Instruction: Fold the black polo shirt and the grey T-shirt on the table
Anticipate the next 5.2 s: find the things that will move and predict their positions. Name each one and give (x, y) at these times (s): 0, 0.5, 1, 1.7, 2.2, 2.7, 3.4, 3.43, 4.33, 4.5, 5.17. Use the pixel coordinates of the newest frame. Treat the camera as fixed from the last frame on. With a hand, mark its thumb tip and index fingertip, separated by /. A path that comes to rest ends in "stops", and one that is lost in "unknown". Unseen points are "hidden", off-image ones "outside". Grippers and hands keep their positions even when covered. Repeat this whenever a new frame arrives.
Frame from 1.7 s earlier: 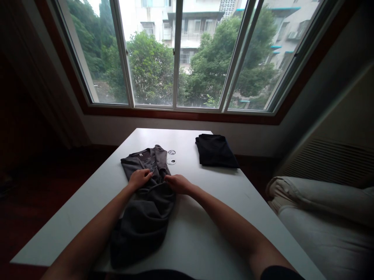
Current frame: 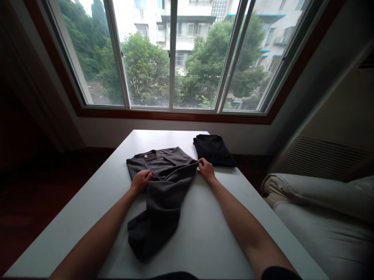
grey T-shirt: (162, 191) (165, 189) (160, 187) (152, 185) (152, 186) (154, 188) (160, 192) (160, 193) (163, 197) stops
left hand: (154, 172)/(150, 180) (146, 167)/(144, 172) unknown
right hand: (201, 164)/(198, 163) (206, 158)/(207, 166) (205, 160)/(206, 165) (164, 189)/(163, 184) (173, 203)/(175, 199) (171, 193)/(170, 194) (184, 170)/(186, 164) (184, 170)/(186, 165) (178, 175)/(178, 168) (183, 171)/(185, 165) (189, 167)/(188, 166)

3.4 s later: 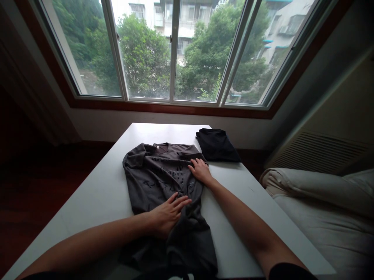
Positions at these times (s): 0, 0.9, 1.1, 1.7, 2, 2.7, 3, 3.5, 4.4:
left hand: (182, 238)/(194, 216) (155, 169)/(152, 162) (146, 164)/(141, 158) (140, 167)/(139, 160) (140, 167)/(139, 161) (139, 166)/(139, 160) (139, 159)/(140, 157) (154, 155)/(151, 152) unknown
right hand: (189, 166)/(191, 160) (184, 172)/(183, 164) (189, 167)/(190, 160) (195, 163)/(194, 162) (193, 160)/(191, 156) (211, 131)/(210, 130) (217, 137)/(218, 136) (179, 159)/(180, 154) (178, 151)/(180, 145)

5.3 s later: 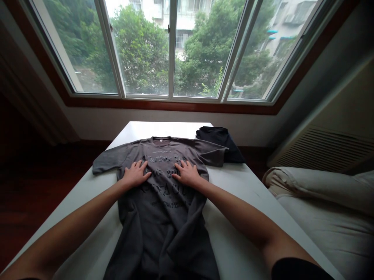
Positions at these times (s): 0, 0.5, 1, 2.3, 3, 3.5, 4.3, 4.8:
grey T-shirt: (162, 189) (163, 189) (161, 184) (161, 182) (162, 182) (164, 180) (159, 181) (162, 184)

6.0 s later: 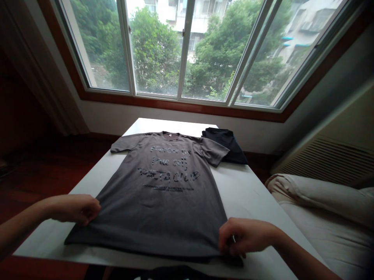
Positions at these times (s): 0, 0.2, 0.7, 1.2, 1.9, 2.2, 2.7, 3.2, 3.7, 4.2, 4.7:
grey T-shirt: (164, 179) (164, 179) (164, 179) (167, 178) (167, 180) (167, 176) (167, 173) (166, 173) (166, 171) (166, 169) (166, 168)
right hand: (234, 257)/(221, 254) (220, 224)/(212, 222) (191, 152)/(190, 150) (183, 144)/(185, 141) (182, 144)/(185, 140) (182, 142)/(185, 138) (195, 137)/(195, 137) (215, 147)/(221, 148) (217, 138)/(217, 138) (201, 124)/(203, 124) (192, 134)/(193, 136)

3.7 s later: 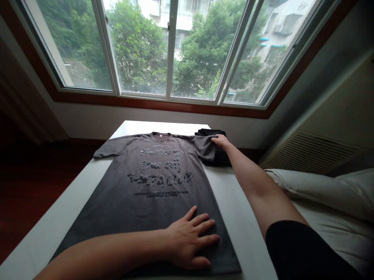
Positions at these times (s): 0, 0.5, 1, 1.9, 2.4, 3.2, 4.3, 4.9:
left hand: (214, 271)/(222, 239) outside/(232, 258) (215, 276)/(229, 258) (217, 271)/(229, 257) (217, 269)/(230, 266) (188, 207)/(195, 202) (105, 146)/(102, 139) (138, 153)/(135, 148)
right hand: (211, 142)/(211, 141) (194, 127)/(195, 127) (184, 139)/(185, 141) (191, 145)/(191, 142) (191, 143)/(190, 142) (181, 148)/(183, 144) (185, 160)/(184, 156) (185, 161)/(184, 156)

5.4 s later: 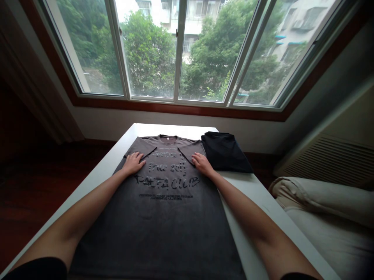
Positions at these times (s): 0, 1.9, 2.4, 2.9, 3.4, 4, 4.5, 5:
grey T-shirt: (165, 187) (153, 189) (147, 190) (148, 190) (148, 190) (148, 190) (153, 182) (161, 189)
right hand: (193, 159)/(192, 156) (181, 134)/(179, 132) (164, 141)/(165, 138) (161, 151)/(162, 146) (141, 180)/(141, 181) (63, 264)/(73, 253) (95, 258)/(101, 249) unknown

